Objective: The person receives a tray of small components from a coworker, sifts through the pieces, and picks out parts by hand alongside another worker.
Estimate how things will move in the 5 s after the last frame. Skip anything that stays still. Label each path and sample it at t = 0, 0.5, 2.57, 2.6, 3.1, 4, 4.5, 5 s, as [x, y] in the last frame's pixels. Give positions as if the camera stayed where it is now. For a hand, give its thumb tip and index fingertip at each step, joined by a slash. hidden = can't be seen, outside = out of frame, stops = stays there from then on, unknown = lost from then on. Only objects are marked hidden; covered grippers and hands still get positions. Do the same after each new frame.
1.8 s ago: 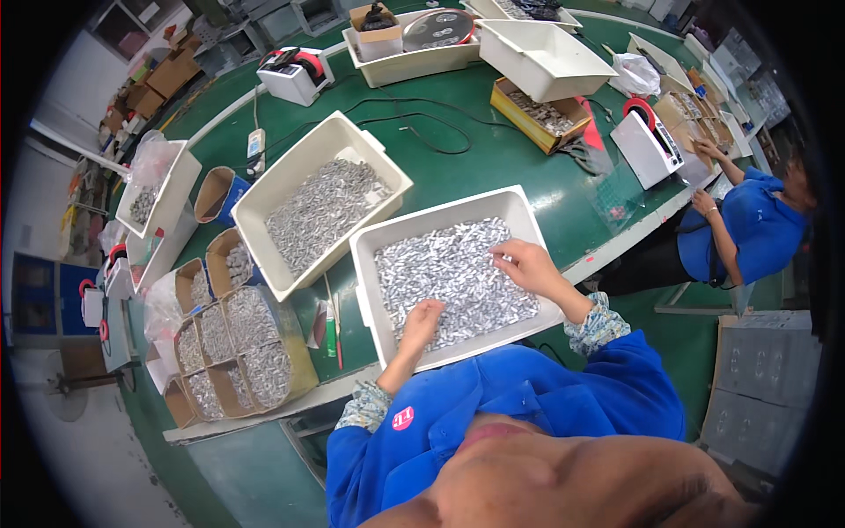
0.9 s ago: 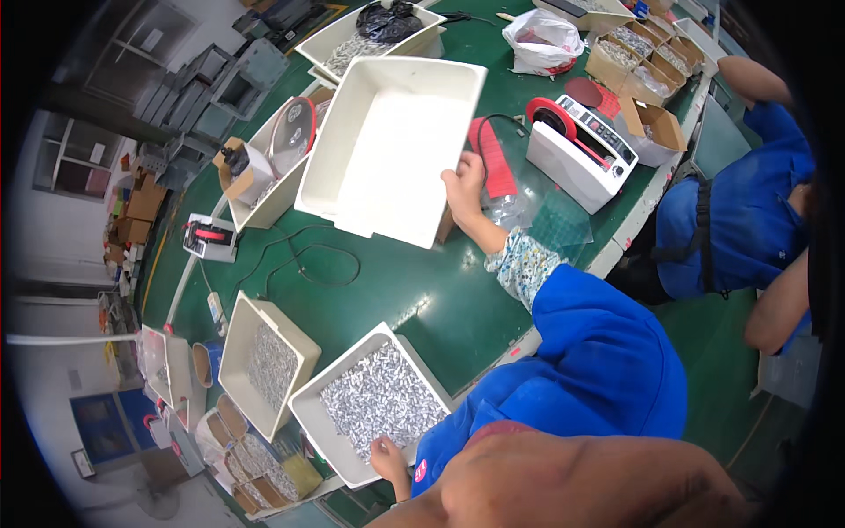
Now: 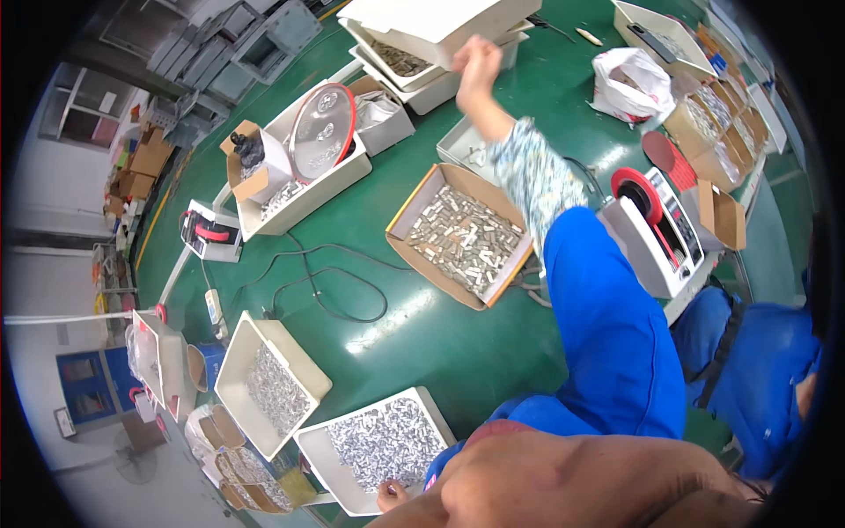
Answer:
white tray of bright silver parts: [379, 449] [379, 449] [379, 449] [379, 449] [386, 442] stops
left hand: [395, 482]/[395, 485] [400, 478]/[399, 482] [399, 467]/[398, 468] [398, 466]/[397, 467] [408, 460]/[407, 453] [396, 463]/[393, 460] [396, 455]/[398, 456] [399, 469]/[399, 469]
right hand: [472, 41]/[476, 41] [415, 142]/[408, 139] [400, 246]/[389, 236] [403, 281]/[392, 270] [445, 400]/[447, 371] [447, 418]/[444, 405] [448, 417]/[444, 404] [454, 409]/[457, 393]

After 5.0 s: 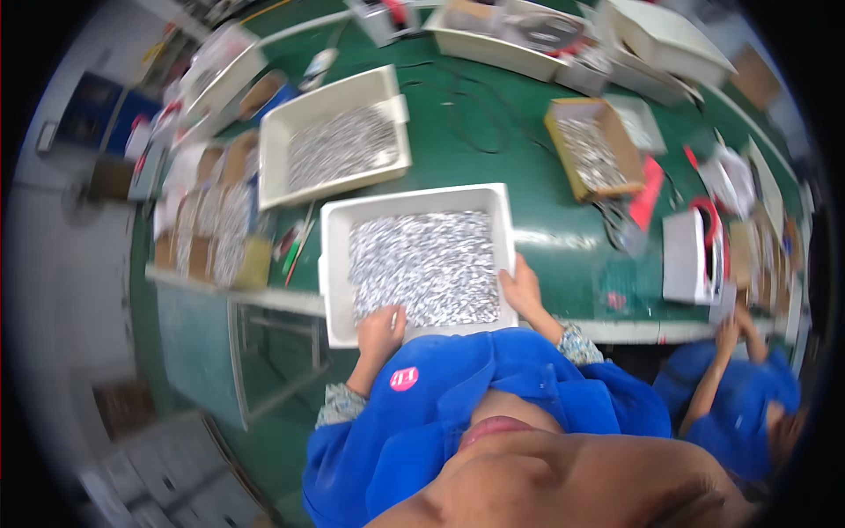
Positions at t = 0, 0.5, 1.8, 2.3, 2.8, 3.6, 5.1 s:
small white cardboard box of metal parts: [473, 13] [473, 13] [482, 10] [476, 52] [463, 125] [463, 141] [463, 141]
crumpled black plastic bag: outside outside outside [485, 39] [476, 110] [461, 130] [554, 234]
left hand: [402, 311]/[398, 314] [399, 313]/[399, 311] [368, 325]/[366, 318] [368, 322]/[366, 315] [372, 310]/[365, 313] [377, 303]/[371, 303] [384, 242]/[388, 238]
right hand: [503, 270]/[511, 259] [515, 266]/[522, 249] [487, 30]/[481, 25] [503, 2]/outside [488, 155]/[484, 142] [462, 91]/[461, 61] [435, 227]/[431, 226]

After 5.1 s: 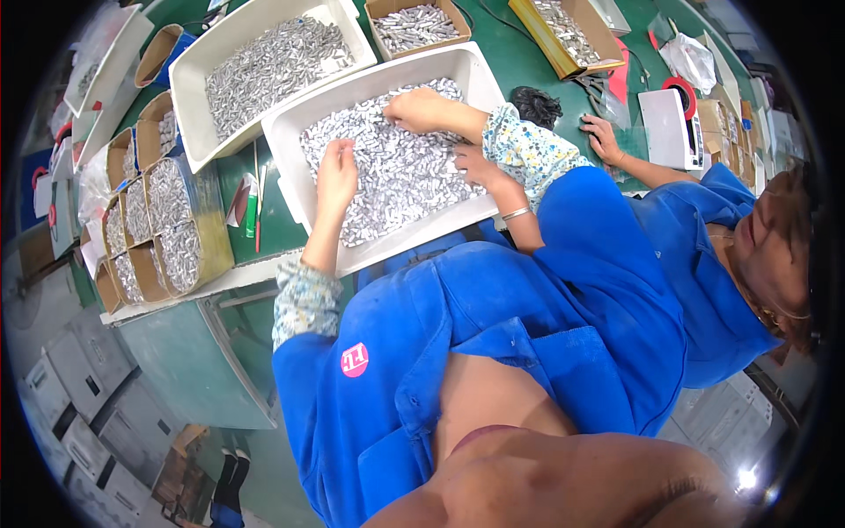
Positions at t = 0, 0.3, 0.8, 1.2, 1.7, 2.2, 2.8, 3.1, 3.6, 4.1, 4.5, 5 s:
left hand: [348, 151]/[350, 147] [369, 148]/[358, 146] [365, 156]/[354, 156] [365, 170]/[357, 171] [338, 155]/[343, 162] [350, 177]/[345, 169] [359, 161]/[367, 160] [381, 133]/[377, 124] [385, 167]/[381, 167] [373, 157]/[370, 156] [339, 149]/[356, 131] [341, 151]/[360, 138]
right hand: [400, 122]/[396, 122] [397, 119]/[397, 119] [378, 124]/[378, 121] [397, 130]/[398, 128] [395, 123]/[389, 121] [396, 112]/[394, 111] [403, 113]/[403, 118] [407, 140]/[409, 136] [389, 118]/[393, 116] [403, 109]/[403, 110] [408, 104]/[395, 110] [394, 108]/[379, 111]

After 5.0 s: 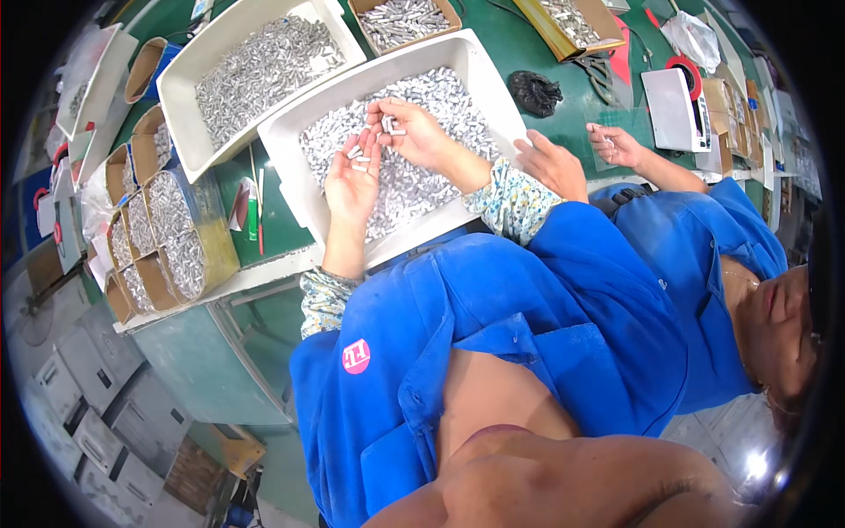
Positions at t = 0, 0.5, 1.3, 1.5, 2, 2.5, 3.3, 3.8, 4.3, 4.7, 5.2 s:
handful of small silver parts: [358, 158] [380, 164] [389, 175] [392, 177] [386, 180] [391, 184] [390, 180] stops
left hand: [335, 151]/[354, 136] [363, 146]/[378, 149] [379, 155]/[391, 159] [377, 155]/[394, 160] [376, 157]/[389, 165] [387, 159]/[396, 160] stops
right hand: [385, 105]/[370, 109] [424, 147]/[427, 140] [439, 158]/[437, 157] [434, 155]/[433, 150] [432, 140]/[422, 132] [441, 83]/[443, 84] [434, 105]/[432, 100] [435, 109]/[432, 103] [423, 108]/[425, 101] [421, 111]/[413, 112] [417, 132]/[420, 129]

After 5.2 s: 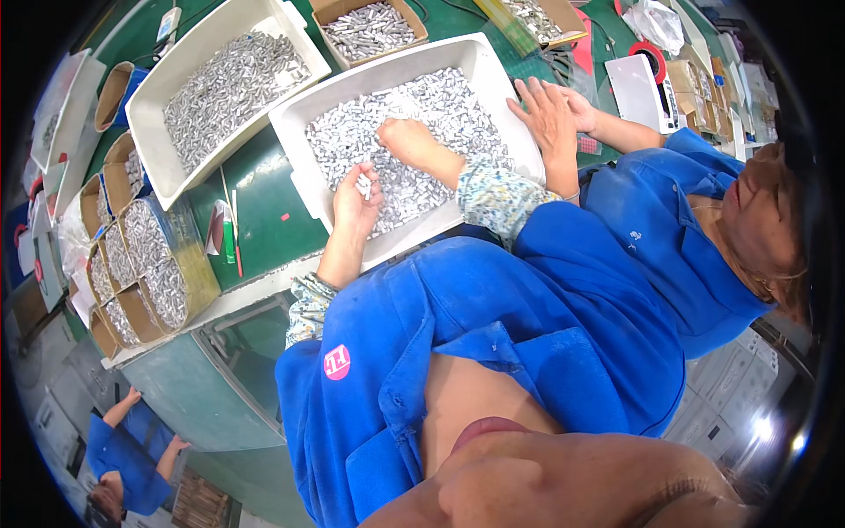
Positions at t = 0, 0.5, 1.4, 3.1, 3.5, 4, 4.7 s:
handful of small silver parts: [363, 186] [365, 184] [365, 176] [349, 165] [345, 163] [345, 162] [354, 162]
left hand: [357, 166]/[369, 165] [356, 167]/[371, 164] [346, 163]/[366, 151] [326, 160]/[341, 140] [325, 158]/[345, 135] [325, 159]/[340, 141] [339, 158]/[355, 147]
right hand: [386, 140]/[388, 137] [381, 147]/[378, 143] [383, 115]/[381, 112] [374, 164]/[365, 160] [359, 174]/[350, 166] [364, 161]/[360, 155] [364, 195]/[362, 185]

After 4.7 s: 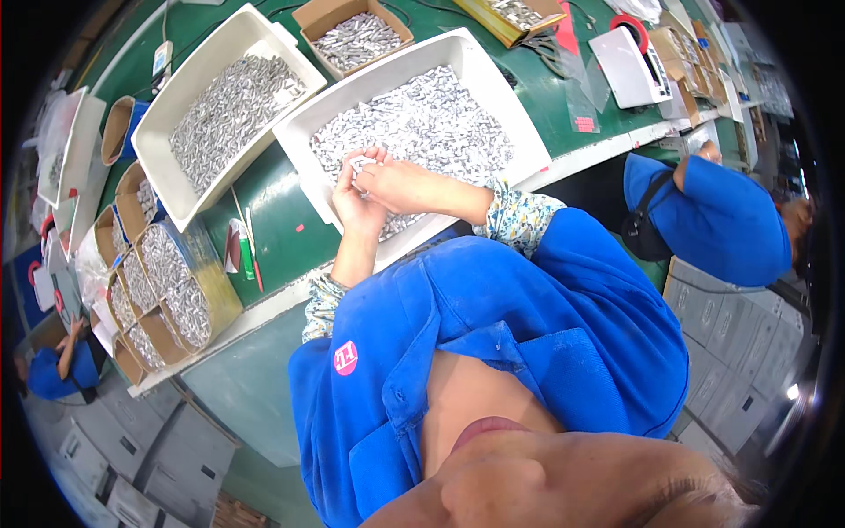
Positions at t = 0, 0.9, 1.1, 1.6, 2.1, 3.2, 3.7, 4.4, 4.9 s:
handful of small silver parts: [360, 166] [375, 154] [386, 140] hidden hidden hidden hidden hidden hidden
left hand: [346, 164]/[359, 152] [355, 149]/[365, 139] [363, 135]/[373, 125] [352, 73]/[344, 66] [406, 112]/[403, 96] [407, 135]/[410, 126] [389, 158]/[390, 152] [394, 134]/[392, 133] [418, 152]/[413, 147]
right hand: [374, 197]/[371, 187] [403, 170]/[401, 164] [422, 149]/[419, 143] [429, 127]/[409, 112] [447, 218]/[419, 223] [421, 107]/[418, 105] [436, 95]/[434, 95] [425, 136]/[427, 129] [427, 129]/[425, 124]

